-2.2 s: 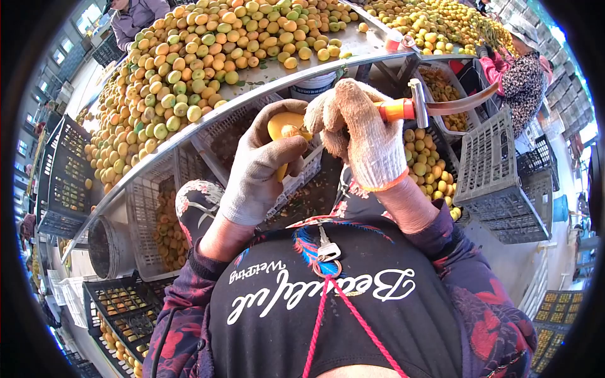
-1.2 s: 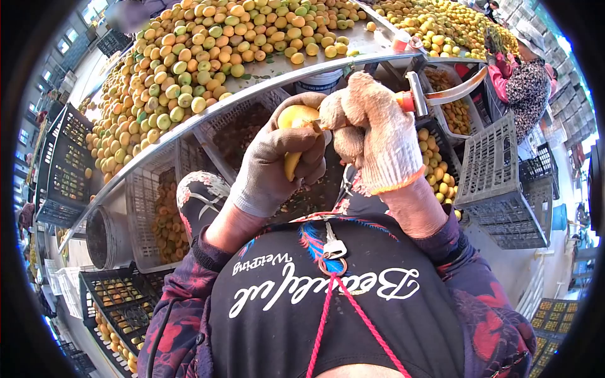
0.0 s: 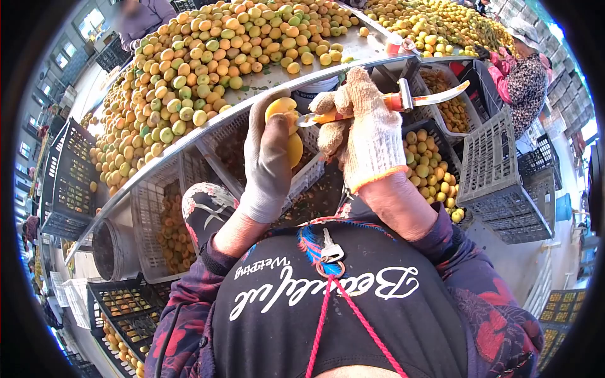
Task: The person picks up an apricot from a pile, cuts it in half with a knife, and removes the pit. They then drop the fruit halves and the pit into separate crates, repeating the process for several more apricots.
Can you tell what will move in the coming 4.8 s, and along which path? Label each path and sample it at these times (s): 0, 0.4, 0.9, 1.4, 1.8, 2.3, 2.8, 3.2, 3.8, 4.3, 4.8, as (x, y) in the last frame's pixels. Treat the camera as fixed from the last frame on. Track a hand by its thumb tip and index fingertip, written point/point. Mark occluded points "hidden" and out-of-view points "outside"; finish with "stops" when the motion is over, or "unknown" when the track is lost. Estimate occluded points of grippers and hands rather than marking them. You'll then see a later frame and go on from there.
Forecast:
curved knife with orange handle and pitting tip: (392, 102) (369, 106) (377, 113) (400, 104) (394, 111) (380, 106) (371, 103) (330, 119) (352, 110) (307, 147) (294, 169)
left hand: (278, 112)/(286, 94) (271, 113)/(269, 90) (283, 121)/(289, 116) (268, 117)/(297, 107) (268, 109)/(295, 106) (261, 112)/(298, 117) (300, 136)/(295, 108) (316, 142)/(305, 126) (253, 107)/(283, 97) (299, 130)/(292, 116) (295, 154)/(293, 153)
right hand: (355, 68)/(345, 104) (336, 77)/(316, 93) (344, 78)/(322, 108) (366, 70)/(361, 103) (355, 74)/(341, 114) (346, 79)/(346, 107) (335, 79)/(332, 106) (288, 110)/(295, 119) (304, 108)/(307, 115) (297, 140)/(295, 119) (290, 169)/(294, 150)

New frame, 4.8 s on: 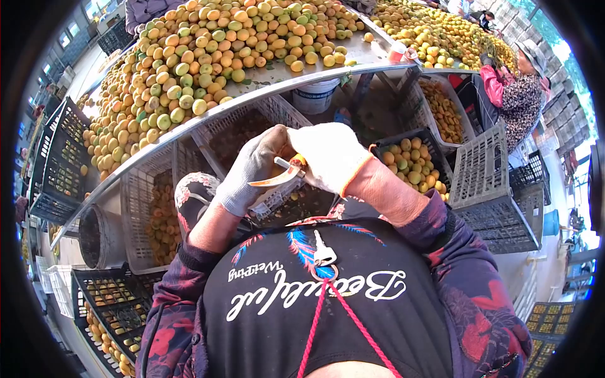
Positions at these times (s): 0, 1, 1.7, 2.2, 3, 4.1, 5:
curved knife with orange handle and pitting tip: (297, 164) (277, 185) (310, 127) (348, 126) (346, 131) (340, 116) (329, 117)
yellow apricot: hidden hidden (272, 143) hidden hidden (125, 172) hidden
left hand: (300, 149)/(297, 148) (278, 138)/(294, 150) (264, 129)/(282, 137) (192, 376)/(276, 276) outside (129, 180)/(118, 164) (245, 62)/(243, 54)
right hand: (293, 164)/(299, 145) (293, 177)/(298, 167) (289, 140)/(293, 142) (324, 127)/(318, 140) (324, 135)/(317, 143) (323, 119)/(317, 131) (317, 116)/(313, 128)

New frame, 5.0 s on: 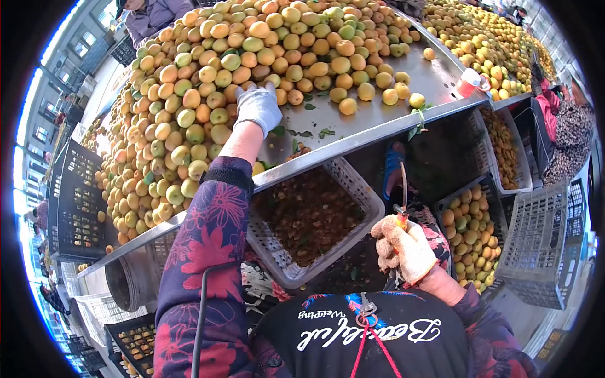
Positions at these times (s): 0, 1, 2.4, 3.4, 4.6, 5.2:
curved knife with orange handle and pitting tip: (402, 221) (438, 236) (405, 346) (402, 344) (407, 323) (393, 302)
orange-yellow apricot: hidden (306, 168) (372, 355) (366, 353) (417, 374) (398, 303)
left hand: (273, 103)/(269, 88) (297, 182)/(305, 134) (378, 373)/(387, 327) (368, 376)/(374, 317) outside/(419, 323) (368, 322)/(413, 283)
right hand: (387, 220)/(379, 234) (434, 250)/(428, 238) (393, 360)/(408, 342) (386, 359)/(396, 343) (390, 342)/(408, 322) (387, 312)/(405, 298)

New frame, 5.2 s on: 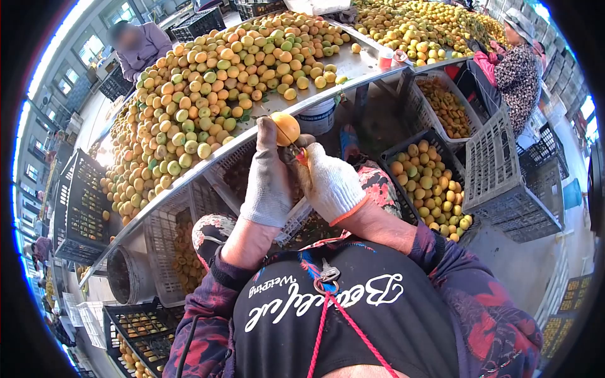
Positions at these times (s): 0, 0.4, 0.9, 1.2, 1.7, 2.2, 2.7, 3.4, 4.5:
curved knife with orange handle and pitting tip: (300, 156) (293, 157) (310, 123) (304, 130) (328, 115) (320, 126) (315, 133) (370, 141) (336, 140)
orange-yellow apricot: (283, 129) (274, 134) (282, 144) (288, 150) (299, 163) (305, 159) (298, 176) (284, 162) (173, 223)
left hand: (258, 121)/(297, 129) (259, 128)/(279, 126) (316, 164)/(292, 117) (287, 142)/(310, 131) (273, 147)/(294, 149) (321, 171)/(316, 155) (281, 134)/(306, 137) (298, 168)/(295, 131) (170, 209)/(173, 209)
right hand: (298, 165)/(309, 155) (292, 169)/(302, 161) (292, 134)/(299, 123) (292, 139)/(300, 136) (310, 126)/(310, 128) (310, 134)/(301, 148) (300, 145)/(310, 137) (322, 130)/(316, 142) (315, 135)/(310, 145)

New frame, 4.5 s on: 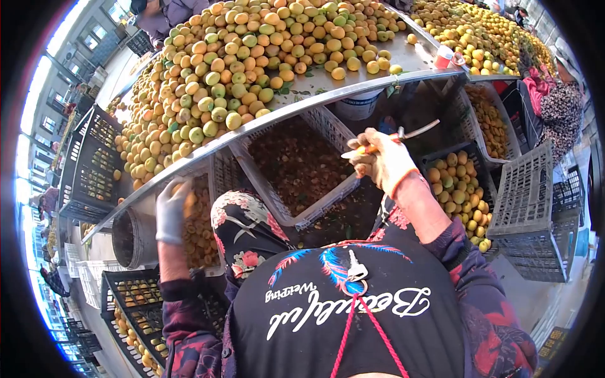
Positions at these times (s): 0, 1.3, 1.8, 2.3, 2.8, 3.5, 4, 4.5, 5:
curved knife with orange handle and pitting tip: (390, 140) (380, 131) (358, 144) (367, 155) (377, 142) (363, 163) (354, 146) (358, 143) (361, 147)
yellow apricot: hidden (308, 80) (328, 142) (337, 150) (322, 132) (325, 127) (340, 113) (346, 111) (350, 121)
left hand: (187, 185)/(190, 184) (314, 84)/(311, 72) (334, 163)/(340, 125) (338, 174)/(348, 134) (322, 146)/(338, 111) (328, 145)/(332, 104) (319, 105)/(358, 109) (321, 99)/(360, 111) (349, 121)/(357, 122)
right hand: (369, 130)/(360, 139) (372, 133)/(375, 144) (347, 154)/(353, 149) (352, 164)/(357, 162) (379, 149)/(367, 181) (350, 175)/(354, 172) (348, 151)/(358, 148) (348, 151)/(357, 149) (355, 158)/(360, 154)

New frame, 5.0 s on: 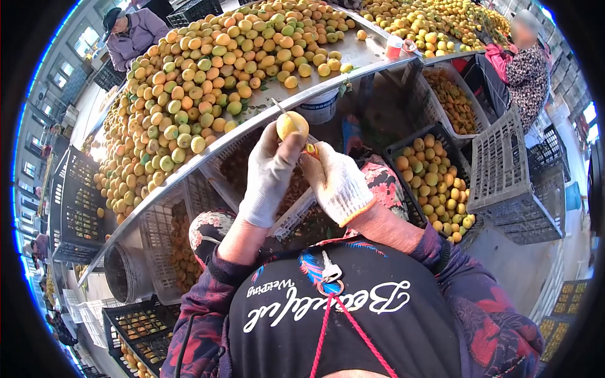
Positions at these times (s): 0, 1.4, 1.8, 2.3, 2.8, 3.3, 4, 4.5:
curved knife with orange handle and pitting tip: (309, 148) (300, 126) (283, 103) (257, 138) (310, 100) (310, 122) (374, 84) (382, 137)
yellow apricot: (292, 127) hidden hidden hidden (295, 156) (300, 162) (285, 166) (280, 169)
left hand: (288, 127)/(301, 126) (276, 136)/(309, 132) (260, 129)/(278, 110) (251, 147)/(287, 135) (287, 144)/(297, 138) (304, 163)/(309, 169) (290, 168)/(300, 138) (288, 165)/(293, 146)
right hand: (304, 160)/(310, 155) (284, 139)/(296, 131) (269, 115)/(282, 117) (257, 152)/(268, 144) (299, 106)/(294, 124) (301, 130)/(296, 153) (347, 86)/(340, 91) (337, 117)/(323, 145)

